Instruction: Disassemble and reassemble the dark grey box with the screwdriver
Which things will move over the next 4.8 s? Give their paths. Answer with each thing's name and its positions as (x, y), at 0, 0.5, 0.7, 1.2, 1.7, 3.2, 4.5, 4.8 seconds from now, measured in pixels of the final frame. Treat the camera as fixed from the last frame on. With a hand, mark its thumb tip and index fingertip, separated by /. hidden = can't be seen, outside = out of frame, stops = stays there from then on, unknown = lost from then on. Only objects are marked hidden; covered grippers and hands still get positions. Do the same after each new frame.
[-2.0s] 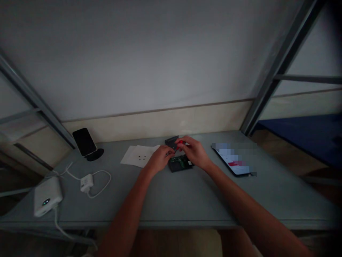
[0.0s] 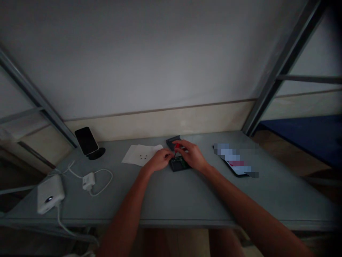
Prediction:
red-handled screwdriver: (177, 146) (175, 148) (175, 149) (175, 149) (174, 147) (174, 148) (192, 143) (189, 143)
left hand: (173, 156)/(175, 160) (167, 160)/(175, 158) (167, 159)/(175, 158) (167, 158)/(175, 159) (174, 151)/(176, 153) (174, 152)/(177, 151) (171, 150)/(175, 148) (146, 150)/(151, 149)
right hand: (176, 149)/(172, 144) (176, 150)/(170, 144) (176, 150)/(170, 145) (175, 151)/(169, 146) (172, 146)/(170, 147) (174, 146)/(171, 144) (195, 133)/(191, 134) (192, 135)/(189, 135)

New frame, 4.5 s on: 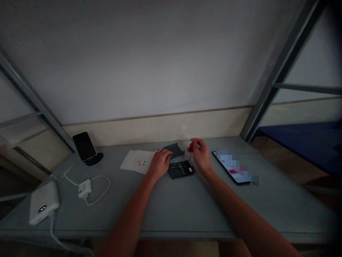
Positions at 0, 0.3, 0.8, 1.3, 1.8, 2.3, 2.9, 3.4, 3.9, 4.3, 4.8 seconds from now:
red-handled screwdriver: (191, 148) (189, 149) (189, 148) (180, 147) (182, 145) (182, 145) (182, 145) (186, 143) (184, 146) (184, 149) (184, 152)
left hand: (170, 155)/(175, 154) (146, 155)/(150, 155) (153, 160)/(154, 162) (169, 154)/(167, 162) (170, 151)/(170, 157) (171, 152)/(171, 157) (171, 152)/(172, 156) (176, 157)/(177, 160) (183, 160)/(184, 162) (179, 164)/(186, 166) (181, 166)/(188, 167)
right hand: (194, 139)/(191, 140) (191, 141)/(189, 141) (191, 141)/(188, 141) (178, 149)/(177, 144) (183, 144)/(183, 142) (181, 145)/(181, 143) (181, 146)/(179, 139) (182, 145)/(183, 140) (181, 148)/(178, 143) (182, 152)/(178, 150) (184, 156)/(181, 157)

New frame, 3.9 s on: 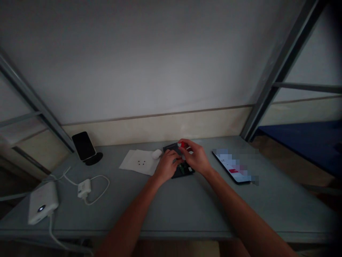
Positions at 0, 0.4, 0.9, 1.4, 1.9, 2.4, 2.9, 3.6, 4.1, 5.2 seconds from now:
red-handled screwdriver: (183, 146) (183, 149) (184, 152) (186, 155) (186, 156) (183, 153) (183, 151) stops
left hand: (183, 160)/(183, 161) (179, 164)/(186, 166) (181, 165)/(187, 167) (180, 167)/(187, 166) (180, 168)/(188, 165) (183, 162)/(185, 158) (185, 159)/(187, 159) stops
right hand: (180, 148)/(178, 143) (182, 152)/(178, 149) (183, 156)/(181, 156) (188, 157)/(184, 160) (190, 157)/(183, 161) (184, 156)/(180, 157) (183, 153)/(179, 152) (184, 152)/(178, 151) (186, 152)/(181, 153) (184, 153)/(181, 152)

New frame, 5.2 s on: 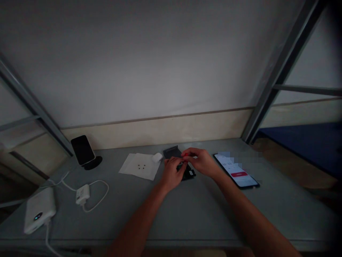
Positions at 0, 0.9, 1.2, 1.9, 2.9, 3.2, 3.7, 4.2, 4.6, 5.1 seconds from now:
red-handled screwdriver: (185, 155) (188, 152) (187, 153) (192, 149) hidden hidden hidden hidden hidden hidden
dark grey box base with circuit board: (188, 173) (183, 173) (183, 173) (183, 173) (182, 172) (175, 168) (181, 169) (181, 165) stops
dark grey box cover: (172, 152) (172, 152) (173, 153) (172, 147) (185, 161) (186, 167) (183, 167) (181, 163) (179, 162) (179, 163)
left hand: (187, 164)/(188, 162) (179, 161)/(181, 156) (173, 162)/(175, 157) (170, 152)/(170, 151) (174, 185)/(173, 159) (177, 181)/(172, 159) (180, 181)/(177, 157) (175, 162)/(176, 164) (145, 161)/(148, 161) (143, 165)/(145, 165)
right hand: (185, 157)/(182, 157) (185, 154)/(183, 155) (183, 155)/(183, 157) (194, 144)/(189, 144) (189, 161)/(184, 157) (192, 174)/(185, 163) (188, 176)/(181, 163) (186, 161)/(182, 150) (183, 162)/(180, 157) (182, 163)/(180, 158)

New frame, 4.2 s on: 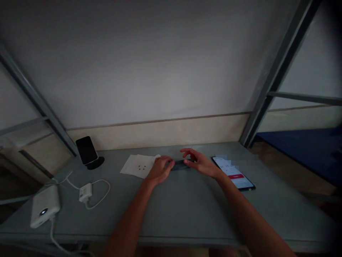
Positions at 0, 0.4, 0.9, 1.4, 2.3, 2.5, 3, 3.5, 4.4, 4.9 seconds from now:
red-handled screwdriver: hidden hidden hidden hidden hidden hidden (179, 145) (179, 150) (175, 152) (174, 152)
left hand: (175, 163)/(176, 166) (146, 162)/(148, 162) (144, 166)/(145, 166) (145, 166)/(147, 167) (165, 157)/(165, 160) (167, 156)/(168, 158) (173, 159)/(172, 160) (173, 160)/(172, 161) (172, 165)/(171, 165) (168, 165)/(172, 166)
right hand: (184, 162)/(181, 152) (182, 164)/(180, 159) (181, 164)/(179, 159) (181, 165)/(179, 160) (183, 160)/(179, 151) (192, 148)/(187, 143) (178, 144)/(174, 141) (179, 147)/(178, 144) (176, 151)/(173, 146) (174, 154)/(171, 148)

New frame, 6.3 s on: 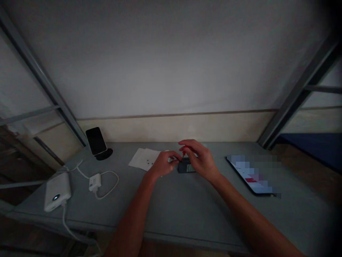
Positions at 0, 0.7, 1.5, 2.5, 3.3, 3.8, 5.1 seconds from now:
red-handled screwdriver: (184, 151) (185, 151) (185, 151) (184, 150) (204, 143) (207, 142) (194, 147)
left hand: (177, 163)/(183, 161) (185, 171)/(189, 160) (185, 170)/(189, 165) (185, 170)/(189, 164) (147, 157)/(152, 154) (147, 159)/(148, 161) (190, 161)/(185, 160)
right hand: (186, 149)/(179, 146) (188, 151)/(182, 149) (185, 154)/(177, 147) (186, 151)/(177, 144) (207, 137)/(205, 136) (209, 136)/(207, 135) (193, 149)/(189, 144)

